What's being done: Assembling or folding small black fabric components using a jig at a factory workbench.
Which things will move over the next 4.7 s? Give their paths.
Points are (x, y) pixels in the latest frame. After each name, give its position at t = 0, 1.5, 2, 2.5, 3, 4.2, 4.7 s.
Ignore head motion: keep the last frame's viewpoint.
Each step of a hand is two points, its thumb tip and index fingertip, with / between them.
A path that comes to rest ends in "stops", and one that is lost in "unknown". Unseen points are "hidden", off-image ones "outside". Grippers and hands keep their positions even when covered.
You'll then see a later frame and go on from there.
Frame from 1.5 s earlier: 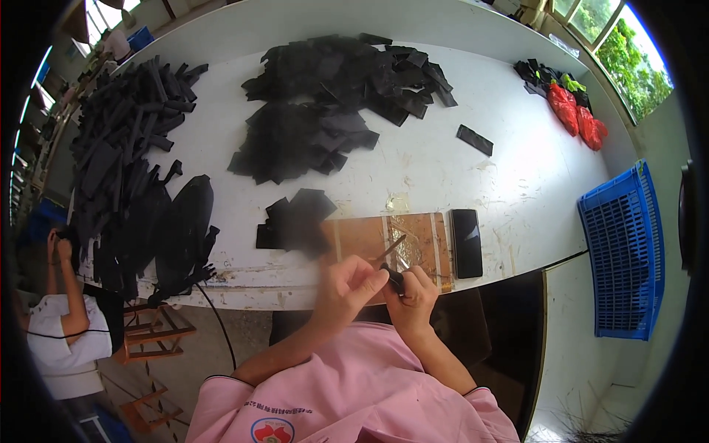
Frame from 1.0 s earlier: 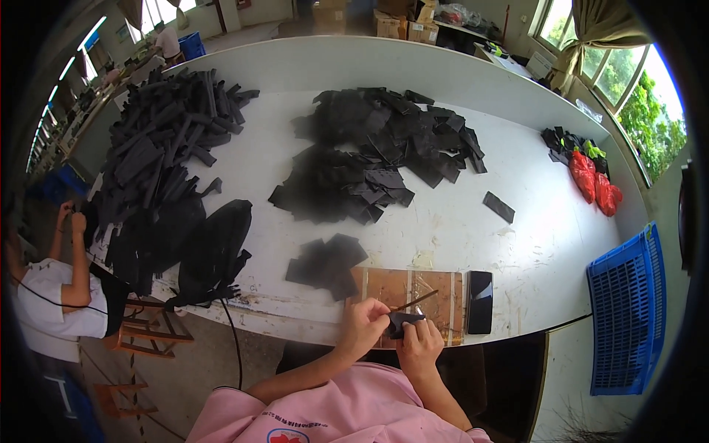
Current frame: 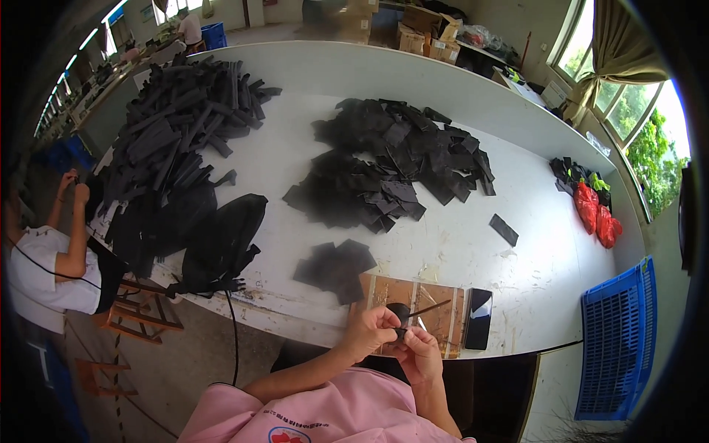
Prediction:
small black fabric piece: (398, 318) (409, 339) (410, 338) (437, 301) (418, 301) (445, 315) (412, 300)
left hand: (397, 335)/(399, 325) (407, 341)/(412, 331) (404, 337)/(406, 329) (429, 291)/(442, 283) (405, 291)/(418, 281) (436, 307)/(436, 285) (410, 291)/(418, 282)
right hand: (404, 335)/(402, 332) (419, 334)/(419, 338) (418, 329)/(420, 336) (450, 295)/(441, 307) (436, 290)/(426, 302) (443, 291)/(437, 304) (430, 294)/(424, 304)

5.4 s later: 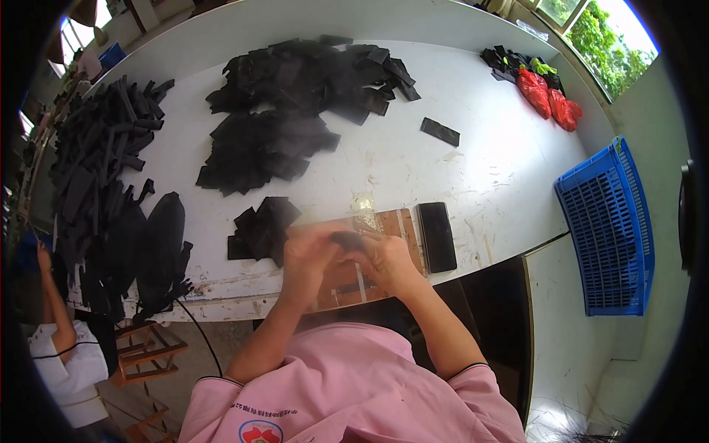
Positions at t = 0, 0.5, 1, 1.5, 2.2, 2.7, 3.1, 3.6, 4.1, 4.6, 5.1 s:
small black fabric piece: (348, 240) (363, 245) (342, 242) (350, 240) (425, 319) hidden hidden hidden hidden hidden hidden
small black fabric piece: hidden hidden hidden hidden (276, 204) (317, 265) (342, 275) (344, 272) (341, 281) (323, 256) (325, 276)
left hand: (339, 242)/(345, 235) (370, 256)/(367, 248) (323, 239)/(336, 232) (330, 235)/(339, 234) (270, 185)/(264, 184) (289, 262)/(299, 257) (317, 279)/(320, 277) (333, 283)/(331, 284) (321, 278)/(323, 278) (324, 282)/(319, 276) (319, 286)/(315, 273)
right hand: (343, 260)/(350, 249) (352, 261)/(350, 251) (344, 258)/(357, 255) (347, 257)/(357, 252) (419, 327)/(425, 337) (313, 280)/(317, 268) (342, 283)/(350, 282) (355, 291)/(350, 276) (342, 289)/(346, 284) (342, 283)/(341, 279) (334, 284)/(336, 290)

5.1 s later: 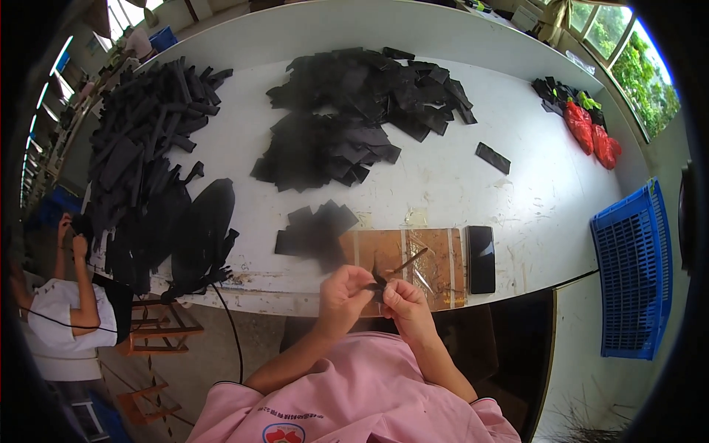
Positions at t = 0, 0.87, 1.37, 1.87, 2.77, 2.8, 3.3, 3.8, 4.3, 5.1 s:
small black fabric piece: (378, 284) (410, 294) (414, 266) (418, 259) (420, 256) (420, 257) (406, 254) (508, 297) hidden hidden
left hand: (371, 293)/(369, 279) (398, 268)/(404, 265) (397, 251)/(407, 242) (406, 252)/(410, 237) (429, 268)/(427, 257) (430, 268)/(429, 257) (390, 247)/(393, 240) (413, 438)/(440, 416) (367, 305)/(379, 303) (332, 201)/(327, 197)
right hand: (386, 293)/(386, 299) (432, 264)/(431, 279) (420, 248)/(418, 262) (422, 248)/(419, 253) (409, 270)/(409, 267) (409, 271)/(410, 268) (410, 268)/(420, 270) (489, 307)/(476, 317) (466, 344)/(463, 350) (432, 332)/(436, 334)

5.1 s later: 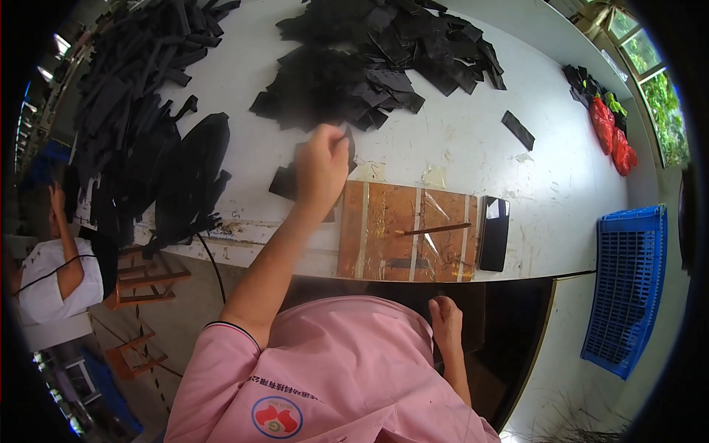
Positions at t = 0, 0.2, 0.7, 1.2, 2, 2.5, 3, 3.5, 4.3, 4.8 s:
small black fabric piece: (346, 153) (367, 185) (403, 255) (417, 282) (401, 312) (386, 258) (395, 246) (417, 276) (423, 211) (425, 201)
left hand: (343, 145)/(338, 140) (329, 189)/(322, 171) (373, 266)/(372, 246) (384, 249)/(393, 239) (386, 297)/(389, 292) (371, 266)/(373, 259) (369, 258)/(374, 247) (406, 275)/(413, 247) (410, 199)/(421, 195) (416, 210)/(422, 201)
right hand: (432, 302)/(435, 303) (397, 290)/(390, 285) (415, 282)/(415, 270) (427, 284)/(449, 250) (409, 306)/(408, 252) (390, 272)/(396, 269) (392, 266)/(390, 276) (439, 267)/(431, 272) (439, 208)/(435, 227) (439, 235)/(447, 222)

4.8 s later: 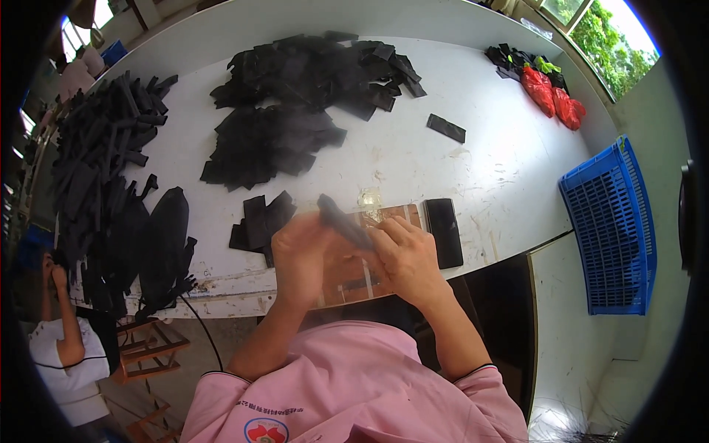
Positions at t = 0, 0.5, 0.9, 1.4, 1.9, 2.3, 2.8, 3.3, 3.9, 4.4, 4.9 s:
small black fabric piece: (345, 223) (374, 239) (351, 233) (490, 233) hidden hidden hidden hidden hidden hidden hidden
small black fabric piece: (256, 217) (256, 217) (256, 217) (256, 212) (282, 211) (341, 279) (347, 316) (355, 316) (350, 316) (332, 271) (331, 278)
left hand: (335, 232)/(338, 223) (382, 249)/(375, 238) (337, 224)/(346, 223) (253, 212)/(240, 206) (266, 235)/(266, 222) (320, 287)/(324, 266) (343, 301)/(339, 300) (337, 302)/(339, 298) (330, 305)/(334, 304) (324, 286)/(325, 285) (321, 292)/(321, 280)
right hand: (369, 249)/(374, 236) (365, 258)/(364, 250) (355, 254)/(369, 252) (461, 250)/(441, 268) (368, 309)/(374, 300) (341, 284)/(345, 284) (356, 313)/(362, 302) (355, 311)/(354, 303) (347, 315)/(348, 306) (335, 291)/(334, 284) (335, 288)/(336, 295)

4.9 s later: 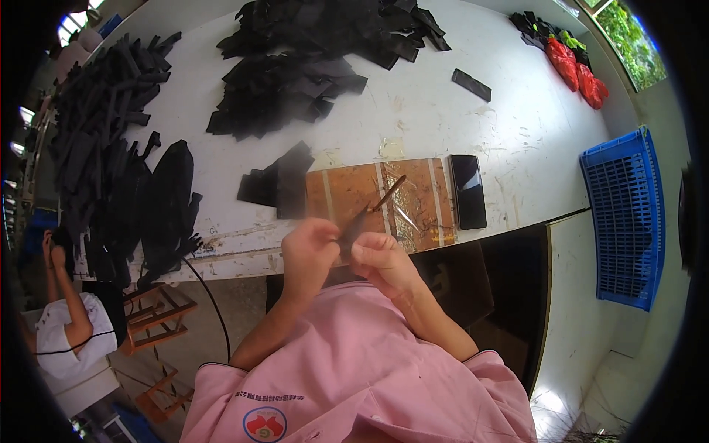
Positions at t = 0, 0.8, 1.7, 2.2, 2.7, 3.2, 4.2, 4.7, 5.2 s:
small black fabric piece: (352, 233) (370, 226) (380, 191) (375, 180) (392, 191) (412, 196) (381, 189) (395, 187) (474, 254)
left hand: (338, 249)/(338, 235) (351, 225)/(360, 215) (359, 187)/(375, 171) (373, 188)/(373, 183) (401, 199)/(398, 190) (411, 203)/(404, 193) (361, 174)/(369, 170) (380, 177)/(377, 172) (293, 171)/(283, 168)
right hand: (354, 244)/(355, 252) (380, 228)/(389, 229) (392, 174)/(391, 196) (388, 204)/(401, 189) (387, 203)/(393, 203) (389, 208)/(385, 203) (376, 211)/(395, 211) (391, 201)/(402, 201) (464, 266)/(457, 284)

